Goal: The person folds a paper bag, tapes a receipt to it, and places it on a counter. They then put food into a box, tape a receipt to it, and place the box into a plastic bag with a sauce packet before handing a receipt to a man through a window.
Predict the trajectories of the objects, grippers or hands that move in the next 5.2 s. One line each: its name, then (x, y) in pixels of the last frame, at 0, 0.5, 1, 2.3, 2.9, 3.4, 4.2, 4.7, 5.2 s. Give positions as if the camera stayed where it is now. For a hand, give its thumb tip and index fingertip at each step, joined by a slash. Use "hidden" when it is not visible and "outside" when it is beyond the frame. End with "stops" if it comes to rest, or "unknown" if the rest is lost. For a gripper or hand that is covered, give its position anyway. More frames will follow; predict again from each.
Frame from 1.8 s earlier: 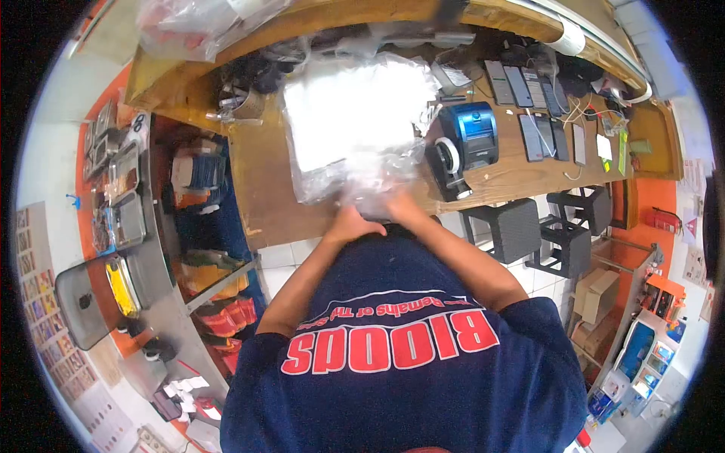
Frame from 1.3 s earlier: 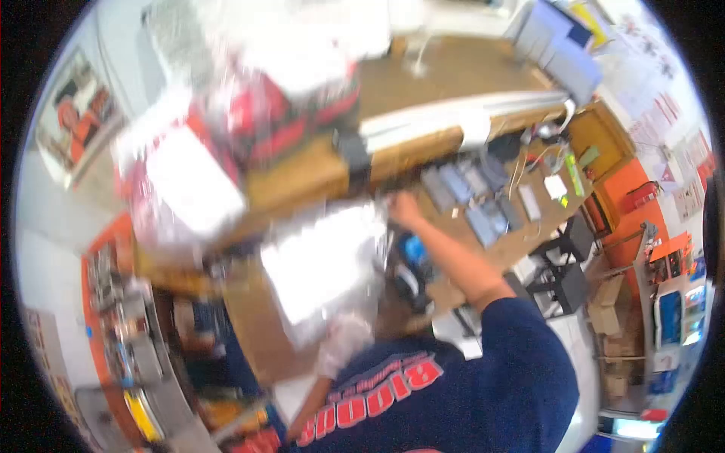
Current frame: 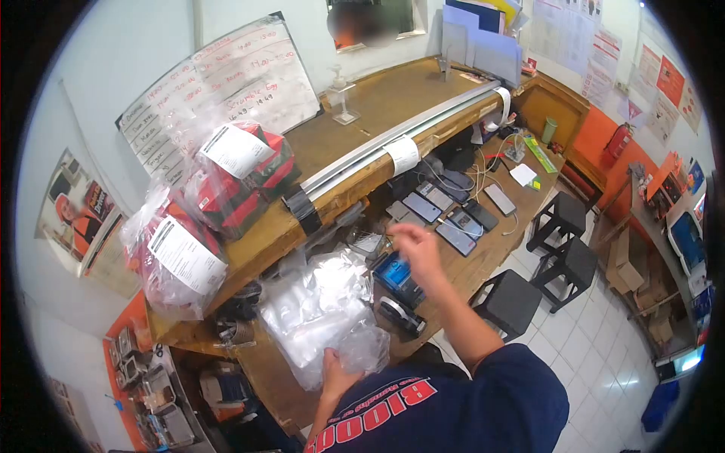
clear plastic bag holding a brown paper package with receipt: (360, 349) (336, 356) (342, 356) (340, 355) (354, 363) (356, 364) (356, 364) (356, 363) (347, 357)
left hand: (362, 370)/(347, 356) (358, 370)/(349, 361) (347, 374)/(339, 370) (345, 369)/(344, 365) (345, 369)/(343, 366) (344, 369)/(343, 366) (345, 368)/(343, 365) (345, 368)/(346, 365) (353, 382)/(337, 373)
right hand: (392, 242)/(388, 236) (347, 362)/(344, 356) (348, 366)/(350, 357) (349, 363)/(342, 351) (348, 360)/(342, 351) (349, 359)/(342, 350) (349, 359)/(343, 350) (348, 361)/(341, 355) (372, 221)/(371, 221)

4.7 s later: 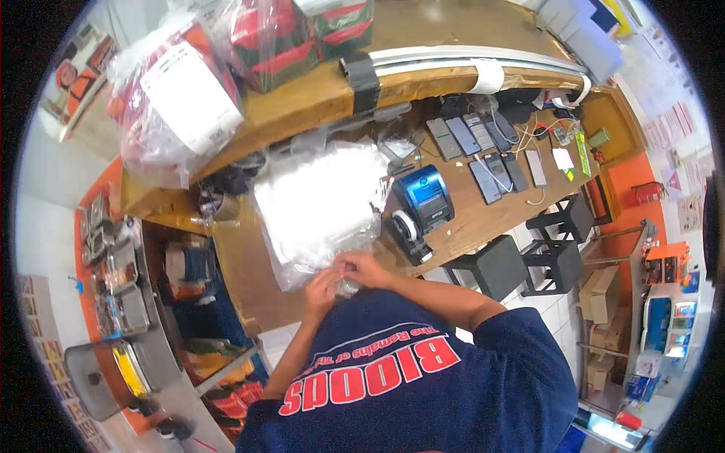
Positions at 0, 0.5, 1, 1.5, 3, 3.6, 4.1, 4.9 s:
white folded paper slip: hidden (526, 7) (492, 10) (592, 114) (445, 284) (435, 288) hidden hidden
left hand: (337, 280)/(339, 276) (344, 300)/(330, 285) (427, 255)/(417, 245) (582, 127)/(593, 95) (433, 273)/(435, 266) (422, 269)/(419, 273) (339, 300)/(339, 292) (332, 286)/(327, 282)
right hand: (343, 273)/(338, 264) (446, 127)/(443, 126) (493, 9)/(491, 11) (557, 111)/(541, 81) (455, 291)/(455, 293) (449, 297)/(454, 295) (366, 268)/(370, 264) (363, 269)/(366, 265)

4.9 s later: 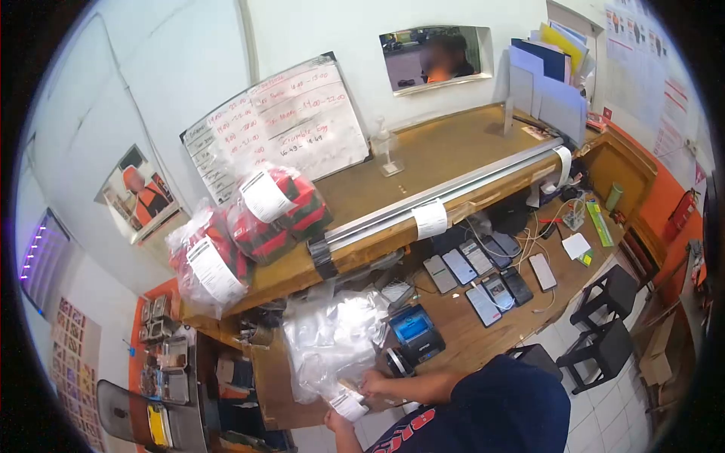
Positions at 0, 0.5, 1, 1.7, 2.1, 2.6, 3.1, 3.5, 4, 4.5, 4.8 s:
clear plastic bag holding a brown paper package with receipt: (342, 393) (346, 361) (338, 189) hidden hidden hidden hidden (344, 199) stops
red and green food box with receipt: hidden hidden hidden hidden hidden hidden outside (331, 417) (364, 391) (374, 393) (374, 393)
clear plastic carrier bag: hidden hidden hidden hidden hidden hidden hidden hidden hidden (317, 347) (300, 351)
left hand: (337, 403)/(334, 399) (322, 392)/(315, 376) (305, 428)/(295, 418) outside unknown
right hand: (360, 392)/(364, 389) (359, 348)/(359, 333) (345, 172)/(361, 171) (341, 347)/(346, 338) (256, 393)/(260, 387) (244, 412)/(248, 404) (289, 429)/(292, 420) (329, 426)/(342, 412) (367, 392)/(379, 383) (397, 401)/(407, 393) (333, 383)/(333, 375)

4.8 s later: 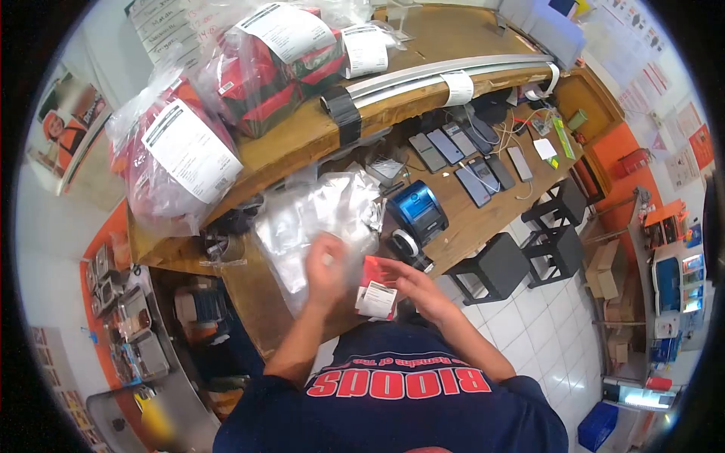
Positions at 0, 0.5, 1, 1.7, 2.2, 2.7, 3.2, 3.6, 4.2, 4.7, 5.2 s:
red and green food box with receipt: (378, 288) (378, 288) (378, 288) (378, 288) (378, 288) (378, 288) (370, 290) (327, 309) (331, 317) (338, 311) (347, 305)
clear plastic carrier bag: (338, 247) (451, 250) (479, 245) (434, 247) (417, 261) (358, 308) (311, 334) (343, 337) (340, 325) (325, 326) (327, 323)
left hand: (346, 247)/(345, 249) (416, 247)/(413, 237) (439, 246)/(439, 244) (429, 280)/(425, 301) (389, 308)/(380, 305) (328, 324)/(319, 321) (298, 350)/(294, 346) (313, 330)/(312, 324) (306, 355)/(302, 348) (292, 352)/(287, 347) (306, 353)/(300, 352)
right hand: (396, 277)/(386, 268) (506, 246)/(491, 232) (536, 236)/(527, 219) (464, 249)/(465, 247) (449, 222)/(453, 214) (398, 276)/(386, 260) (390, 299)/(363, 293) (349, 331)/(324, 296) (339, 335)/(320, 313) (339, 330)/(319, 312) (338, 314)/(340, 304)

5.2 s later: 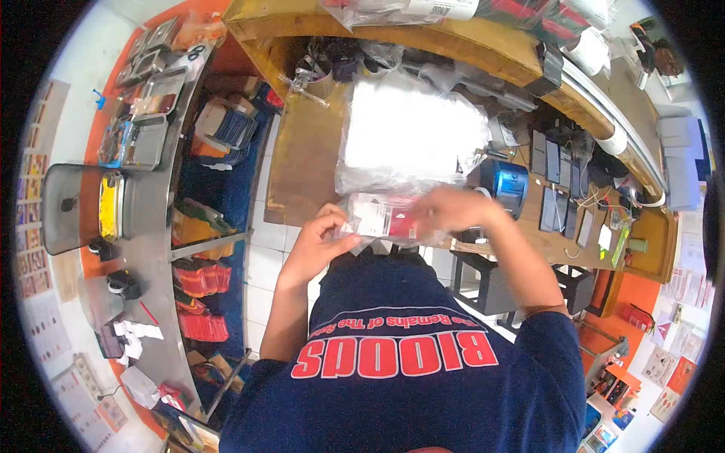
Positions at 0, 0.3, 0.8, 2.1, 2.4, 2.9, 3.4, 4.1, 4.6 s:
red and green food box with receipt: (385, 216) (385, 216) (385, 216) (385, 216) (385, 216) (385, 216) (385, 216) (385, 216) (411, 221)
clear plastic carrier bag: (387, 220) (394, 222) (395, 222) (444, 242) (444, 242) (416, 242) (411, 235) (444, 251) (438, 240)
small clear plastic packet: hidden hidden (474, 116) (509, 184) (513, 207) (369, 245) (379, 229) hidden hidden
left hand: (357, 237)/(350, 231) (352, 240)/(348, 233) (345, 240)/(340, 235) (483, 104)/(480, 103) (472, 147)/(437, 96) (368, 225)/(358, 212) (386, 250)/(371, 213) (383, 305)/(387, 270) (400, 249)/(419, 229)
right hand: (416, 220)/(416, 212) (468, 122)/(476, 119) (476, 112)/(482, 114) (527, 218)/(528, 203) (527, 229)/(524, 221) (390, 245)/(386, 245) (395, 244)/(383, 226) (495, 293)/(489, 289) (459, 235)/(458, 214)

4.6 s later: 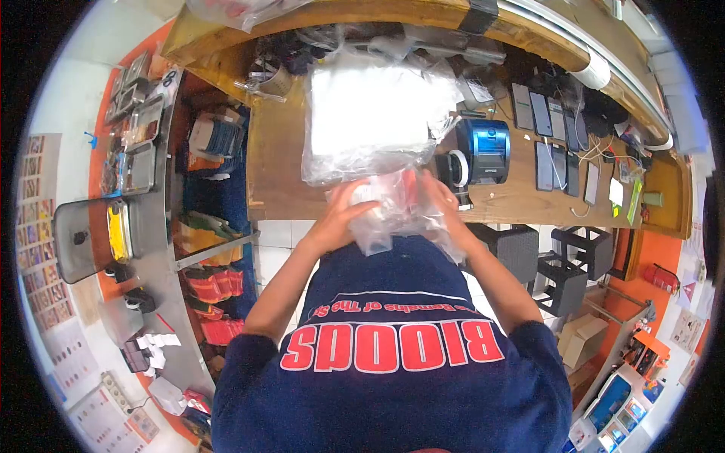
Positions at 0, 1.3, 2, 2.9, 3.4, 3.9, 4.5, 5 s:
red and green food box with receipt: (386, 197) (392, 187) (387, 185) (384, 180) (387, 175) (381, 178) stops
clear plastic carrier bag: (394, 211) (379, 187) (391, 174) (386, 179) (380, 169) (372, 173) stops
left hand: (361, 226)/(374, 202) (402, 202)/(412, 183) (406, 186)/(421, 172) (390, 194)/(386, 183) (363, 188)/(368, 178) (362, 196)/(372, 193) (372, 185)/(375, 181) (371, 187)/(373, 182)
right hand: (427, 204)/(423, 181) (442, 137)/(434, 125) (484, 85)/(484, 84) (389, 182)/(382, 166) (375, 185)/(380, 175) (378, 170)/(384, 169) (389, 180)/(397, 169) (381, 184)/(387, 165)

